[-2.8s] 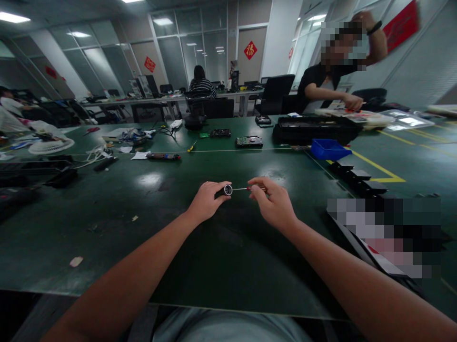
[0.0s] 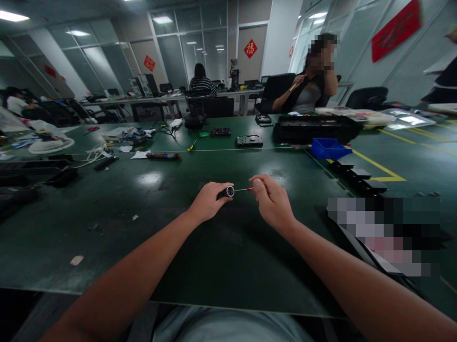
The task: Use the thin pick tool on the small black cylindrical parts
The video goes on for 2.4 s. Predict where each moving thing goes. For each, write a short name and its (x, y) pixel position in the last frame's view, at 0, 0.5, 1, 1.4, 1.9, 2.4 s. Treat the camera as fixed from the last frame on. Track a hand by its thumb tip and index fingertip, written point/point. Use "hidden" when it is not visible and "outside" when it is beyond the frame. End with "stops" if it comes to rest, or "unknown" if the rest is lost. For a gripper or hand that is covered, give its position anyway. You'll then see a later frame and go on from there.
black cylindrical part with silver rim: (227, 192) (229, 192) (228, 195) (225, 188) (221, 181) (231, 193)
left hand: (231, 198)/(234, 185) (231, 198)/(236, 186) (231, 201)/(235, 189) (230, 192)/(230, 182) (232, 183)/(229, 184) (238, 198)/(237, 196)
right hand: (256, 182)/(249, 182) (265, 172)/(261, 179) (258, 177)/(255, 181) stops

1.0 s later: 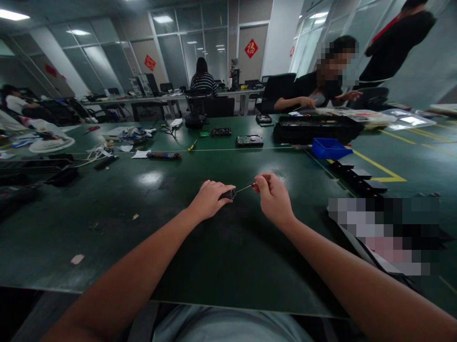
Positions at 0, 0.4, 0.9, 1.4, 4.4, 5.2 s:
thin pick tool with red handle: (253, 184) (255, 184) (257, 183) (257, 183) (253, 186) (302, 208)
black cylindrical part with silver rim: (228, 195) (226, 187) (221, 180) (232, 193) hidden hidden
black cylindrical part with silver rim: hidden hidden hidden hidden (52, 194) (204, 179)
left hand: (231, 200)/(235, 189) (230, 192)/(231, 182) (233, 182)/(230, 183) (239, 198)/(238, 196) (72, 190)/(73, 179) (205, 180)/(212, 168)
right hand: (259, 176)/(255, 181) (260, 177)/(257, 180) (261, 177)/(258, 180) (262, 176)/(258, 179) (257, 178)/(254, 182) (283, 180)/(293, 192)

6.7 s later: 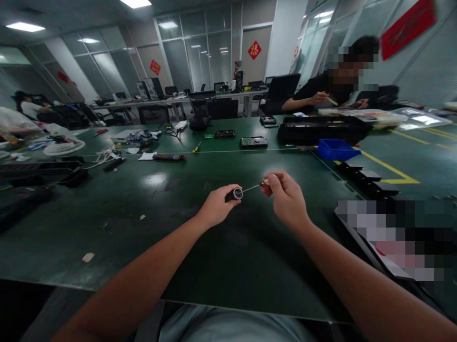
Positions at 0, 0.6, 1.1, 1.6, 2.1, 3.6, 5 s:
right hand: (269, 175)/(264, 179) (259, 182)/(263, 191) (265, 182)/(257, 180) (273, 172)/(268, 179) (268, 175)/(264, 180) (263, 176)/(264, 186) (265, 179)/(258, 181)

